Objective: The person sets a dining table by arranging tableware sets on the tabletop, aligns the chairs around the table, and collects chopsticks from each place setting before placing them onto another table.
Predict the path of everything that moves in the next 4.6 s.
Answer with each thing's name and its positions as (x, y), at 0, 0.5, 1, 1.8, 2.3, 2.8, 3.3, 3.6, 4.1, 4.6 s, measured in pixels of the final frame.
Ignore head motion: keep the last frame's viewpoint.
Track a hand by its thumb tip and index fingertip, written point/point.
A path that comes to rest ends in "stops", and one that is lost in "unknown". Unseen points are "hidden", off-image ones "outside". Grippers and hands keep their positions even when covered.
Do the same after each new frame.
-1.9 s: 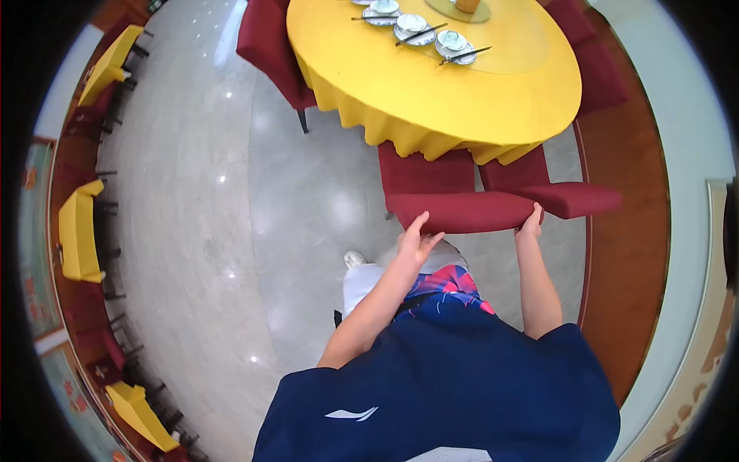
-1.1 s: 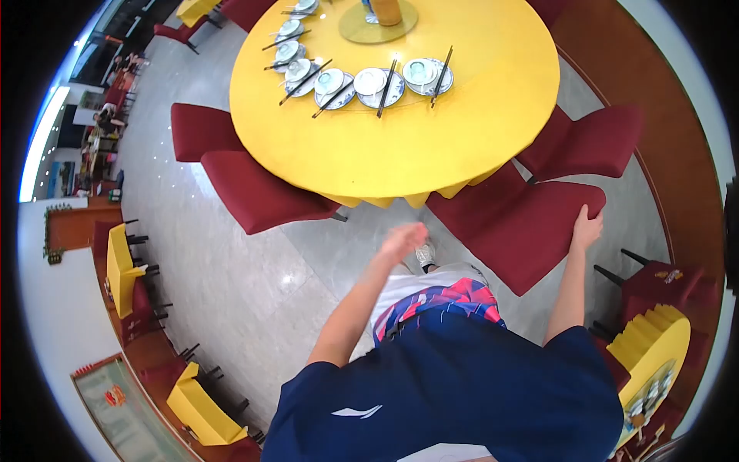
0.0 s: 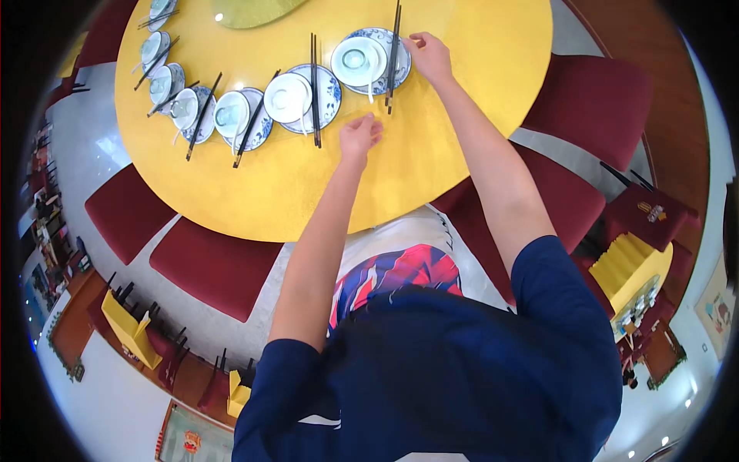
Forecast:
tableware set with chopsticks: (373, 61) (373, 61) (373, 61) (374, 58) (386, 71) (432, 124) (439, 128) stops
left hand: (372, 115)/(374, 118) (389, 107)/(391, 107) (358, 96)/(361, 98) (359, 89)/(364, 92) (370, 99)/(373, 106) (413, 150)/(412, 154) (417, 151)/(417, 154) (412, 154)/(413, 156) (292, 144)/(292, 140) (292, 128)/(294, 129)
right hand: (402, 41)/(414, 38) (402, 10)/(404, 8) (402, 51)/(407, 47) (402, 40)/(405, 41) (415, 55)/(417, 53) (462, 115)/(463, 112) (469, 124)/(469, 120) (480, 121)/(481, 118) (360, 92)/(364, 87) (336, 80)/(345, 79)

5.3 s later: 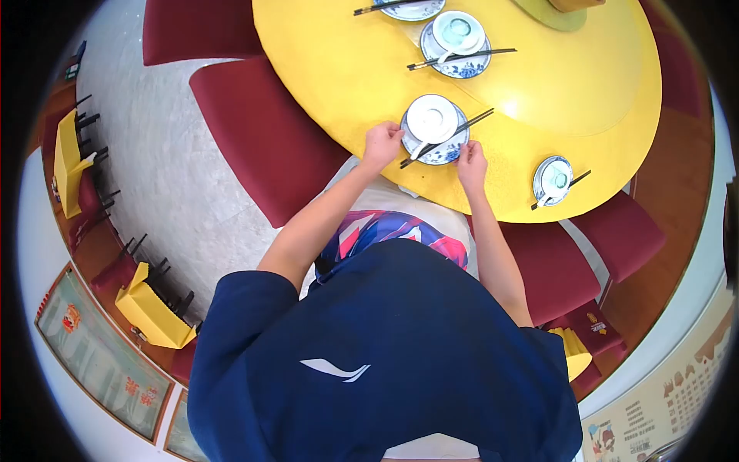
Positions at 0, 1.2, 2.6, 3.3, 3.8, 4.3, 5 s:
tableware set with chopsticks: (434, 128) (357, 90) stops
tableware set with chopsticks: (455, 46) (455, 46) (455, 46) (455, 46) (455, 46) (455, 46) (486, 52)
round glass turntable: (554, 17) (554, 17) outside outside outside outside outside
left hand: (401, 131)/(397, 131) (344, 44)/(343, 46) (397, 26)/(389, 31) (405, 32)/(402, 36) (416, 39)/(413, 41) (413, 40)/(407, 46) (454, 46)/(447, 46)
right hand: (462, 144)/(463, 146) (481, 80)/(479, 82) (499, 207)/(495, 203) (504, 218)/(501, 213) (494, 217)/(491, 211) (497, 176)/(492, 173) (518, 65)/(516, 68)

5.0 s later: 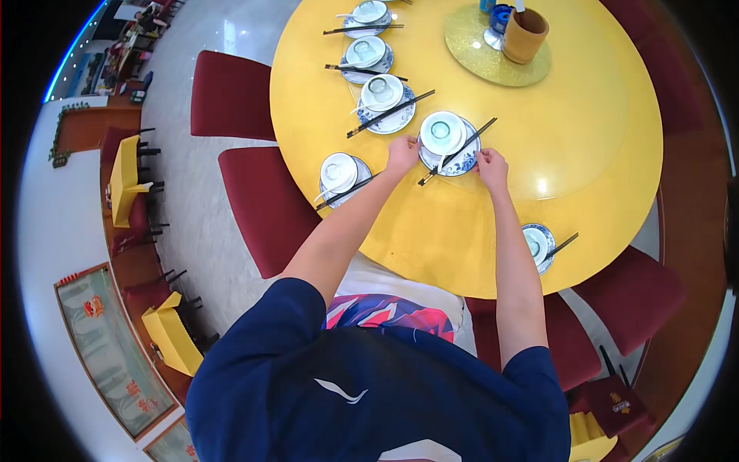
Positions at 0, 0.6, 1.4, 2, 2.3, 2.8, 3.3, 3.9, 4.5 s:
tableware set with chopsticks: (449, 143) (409, 153) (308, 104) (301, 89) (305, 89) (290, 83) stops
left hand: (419, 143)/(416, 144) (373, 147)/(371, 148) (284, 98)/(285, 98) (278, 85)/(280, 83) (281, 83)/(282, 81) (296, 123)/(298, 121) (379, 255)/(382, 253) (389, 291)/(393, 287) (371, 299)/(375, 296)
right hand: (477, 150)/(478, 153) (438, 167)/(440, 171) (315, 113)/(319, 115) (305, 95)/(308, 97) (304, 103)/(308, 109) (456, 177)/(453, 183) (457, 178)/(454, 183) (486, 187)/(480, 191) (463, 178)/(458, 182)

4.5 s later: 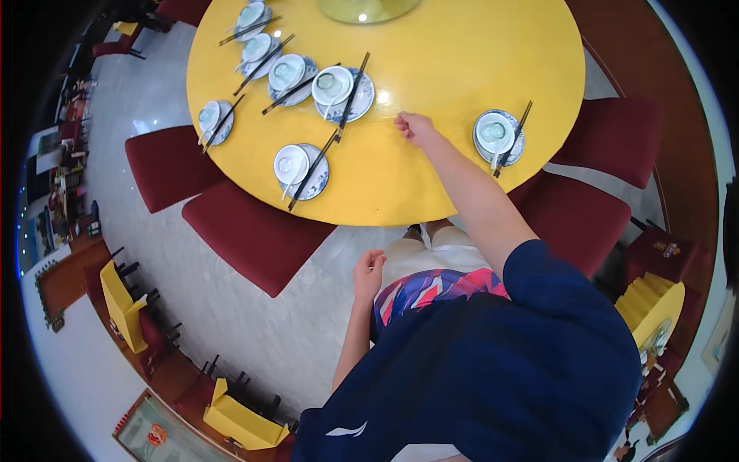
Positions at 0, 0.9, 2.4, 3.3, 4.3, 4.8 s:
tableware set with chopsticks: (343, 94) (343, 94) (522, 70) (539, 67) (543, 68) (549, 67)
left hand: (379, 257)/(382, 253) (340, 124)/(340, 127) (510, 64)/(506, 64) (527, 69)/(527, 72) (532, 78)/(528, 81) (511, 77)/(507, 77)
right hand: (399, 112)/(397, 117) (403, 86)/(407, 90) (553, 81)/(553, 85) (557, 76)/(557, 78) (564, 64)/(564, 64) (583, 87)/(582, 88)

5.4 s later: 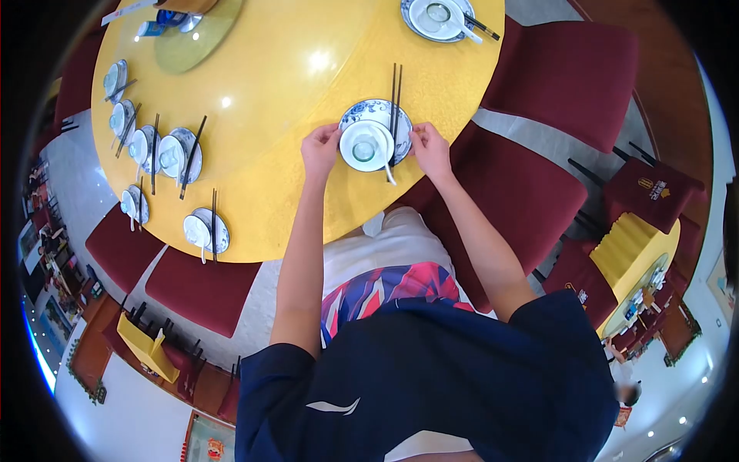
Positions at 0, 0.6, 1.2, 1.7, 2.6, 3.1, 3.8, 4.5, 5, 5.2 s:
tableware set with chopsticks: (374, 135) (386, 144) (393, 143) stops
left hand: (339, 131)/(338, 127) (367, 170)/(369, 171) (226, 275)/(232, 271) (177, 292)/(185, 290) (200, 323)/(200, 319) (172, 314)/(177, 313) (132, 294)/(135, 294) (70, 170)/(72, 171) (90, 94)/(94, 95) (105, 76)/(110, 72)
right hand: (411, 133)/(413, 132) (405, 112)/(405, 109) (380, 175)/(380, 165) (251, 259)/(251, 253) (262, 268)/(268, 272) (165, 347)/(167, 345) (73, 265)/(78, 267) (65, 196)/(67, 194) (109, 117)/(112, 115) (121, 102)/(126, 102)

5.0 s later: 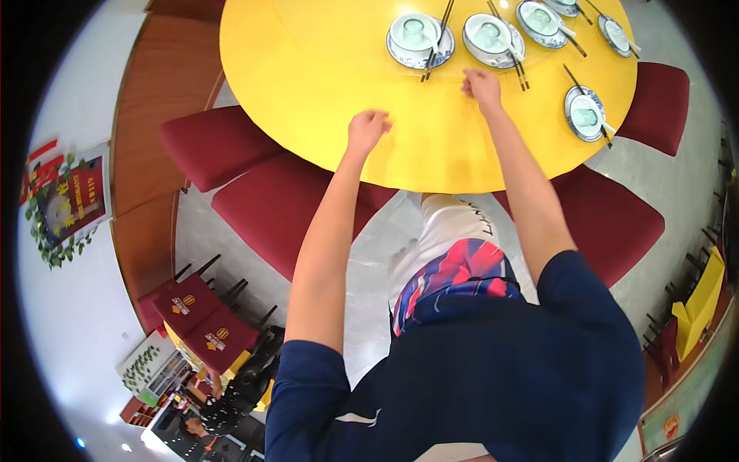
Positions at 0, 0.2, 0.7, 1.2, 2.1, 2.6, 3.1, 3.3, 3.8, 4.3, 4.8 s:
tableware set with chopsticks: (420, 40) (420, 40) (420, 43) (399, 86) (364, 132) stops
tableware set with chopsticks: (493, 40) (493, 40) (493, 40) (493, 40) (493, 40) (493, 40) (493, 40) (493, 40) (485, 49) (458, 42) (344, 46)
left hand: (382, 113)/(386, 118) (386, 63)/(384, 67) (389, 42)/(390, 45) (368, 84)/(367, 85) (325, 142)/(329, 147) (349, 163)/(356, 167) (339, 139)/(346, 139) (425, 85)/(429, 84) (464, 55)/(462, 57) (430, 44)/(429, 46) (322, 49)/(323, 51)
right hand: (464, 71)/(462, 75) (456, 51)/(456, 56) (451, 48)/(456, 53) (426, 95)/(430, 100) (402, 106)/(407, 114) (393, 101)/(396, 107) (529, 53)/(532, 61) (528, 40)/(533, 44) (514, 47)/(516, 51) (490, 46)/(492, 50) (376, 44)/(381, 48)

